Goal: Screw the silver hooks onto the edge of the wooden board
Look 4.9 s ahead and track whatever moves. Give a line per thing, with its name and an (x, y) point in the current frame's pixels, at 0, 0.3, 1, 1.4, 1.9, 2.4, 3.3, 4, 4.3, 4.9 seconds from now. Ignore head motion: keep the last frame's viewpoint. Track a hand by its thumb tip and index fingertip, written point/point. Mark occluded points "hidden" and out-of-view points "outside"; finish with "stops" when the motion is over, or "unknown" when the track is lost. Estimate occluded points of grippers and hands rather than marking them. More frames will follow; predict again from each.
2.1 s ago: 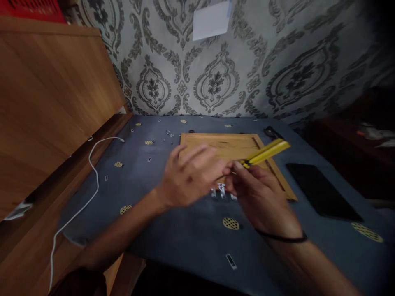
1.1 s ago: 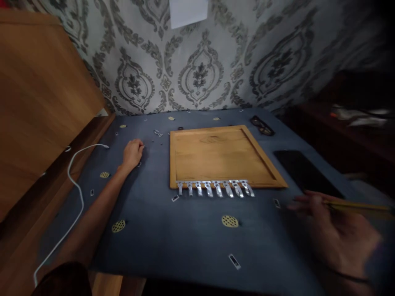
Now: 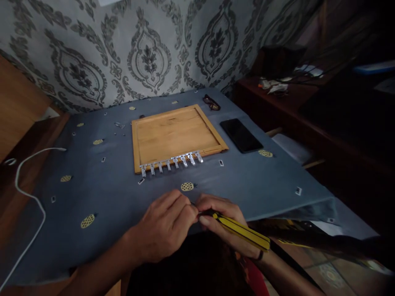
yellow and black screwdriver: (235, 227) (250, 228) (246, 205) (249, 199) (245, 191) (246, 192) (250, 193) (258, 192) (255, 191) (248, 186)
left hand: (194, 213)/(193, 222) (210, 221)/(208, 226) (194, 161)/(195, 165) (197, 145)/(196, 148) (202, 147)/(201, 152) (203, 149)/(201, 153) (202, 150)/(204, 153) (206, 166)/(197, 152) (205, 163)/(195, 155) (202, 163)/(194, 156)
right hand: (197, 218)/(198, 224) (211, 217)/(213, 232) (212, 187)/(215, 196) (220, 183)/(222, 191) (223, 184)/(223, 186) (224, 185)/(225, 186) (225, 185)/(227, 189) (229, 179)/(226, 180) (228, 179)/(224, 180) (229, 177)/(228, 172)

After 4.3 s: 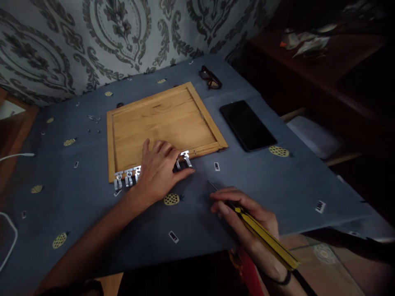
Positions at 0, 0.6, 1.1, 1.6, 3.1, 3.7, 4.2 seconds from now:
yellow and black screwdriver: (254, 226) (245, 213) (239, 145) (206, 120) (189, 137) stops
right hand: (217, 201)/(212, 200) (220, 196)/(220, 186) (200, 130)/(210, 146) (190, 127)/(197, 120) (171, 151)/(186, 139) (182, 137)/(182, 131) (179, 143)/(184, 129)

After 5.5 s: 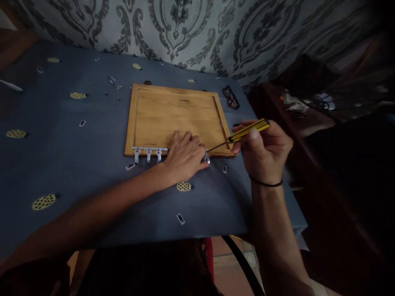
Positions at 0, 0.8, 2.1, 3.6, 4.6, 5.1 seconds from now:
right hand: (247, 130)/(244, 125) (236, 131)/(240, 125) (243, 131)/(248, 137) (245, 130)/(249, 138) (231, 137)/(236, 135) (235, 134)/(232, 128)

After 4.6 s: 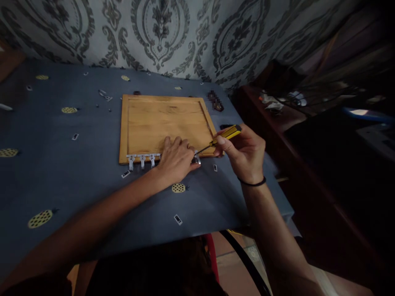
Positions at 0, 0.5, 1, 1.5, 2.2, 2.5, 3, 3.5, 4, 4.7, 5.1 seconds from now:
yellow and black screwdriver: (220, 139) (219, 138) (219, 137) (223, 140) (235, 139) (235, 137) (231, 137) (229, 136) (240, 138) (240, 137) (232, 139)
right hand: (213, 139)/(219, 137) (217, 137)/(215, 131) (218, 136)/(214, 129) (224, 136)/(221, 131) (236, 135)/(229, 135) (234, 134)/(228, 134) (223, 135)/(223, 135) (219, 132)/(218, 138) (233, 135)/(230, 135) (230, 138)/(229, 135) (219, 143)/(221, 139)

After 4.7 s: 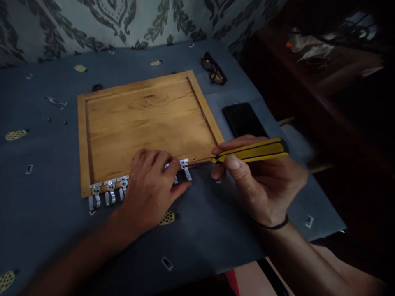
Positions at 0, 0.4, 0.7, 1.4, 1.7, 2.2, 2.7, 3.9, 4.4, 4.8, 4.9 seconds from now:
yellow and black screwdriver: (241, 154) (225, 160) (214, 161) (211, 156) (221, 159) (206, 165) (220, 164) (248, 193) (267, 195) (252, 195) hidden
left hand: (184, 177)/(179, 166) (184, 178)/(178, 166) (184, 179)/(177, 166) (199, 172)/(206, 150) (236, 170)/(253, 163) (211, 151)/(226, 147) (233, 151)/(243, 156) unknown
right hand: (221, 155)/(220, 150) (202, 166)/(204, 162) (195, 172)/(195, 175) (183, 169)/(202, 166) (193, 181)/(200, 163) (185, 180)/(186, 183) (183, 181)/(186, 186) (183, 180)/(184, 184) stops

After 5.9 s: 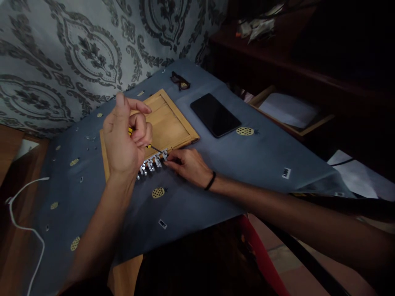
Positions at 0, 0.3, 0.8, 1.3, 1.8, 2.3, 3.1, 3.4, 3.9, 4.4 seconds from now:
left hand: (122, 82)/(147, 114) (126, 87)/(150, 115) (138, 93)/(153, 113) (150, 105)/(158, 112) (151, 109)/(155, 113) (124, 91)/(144, 108) (136, 86)/(150, 113) (124, 84)/(143, 113) (136, 92)/(150, 115) (140, 96)/(149, 115)

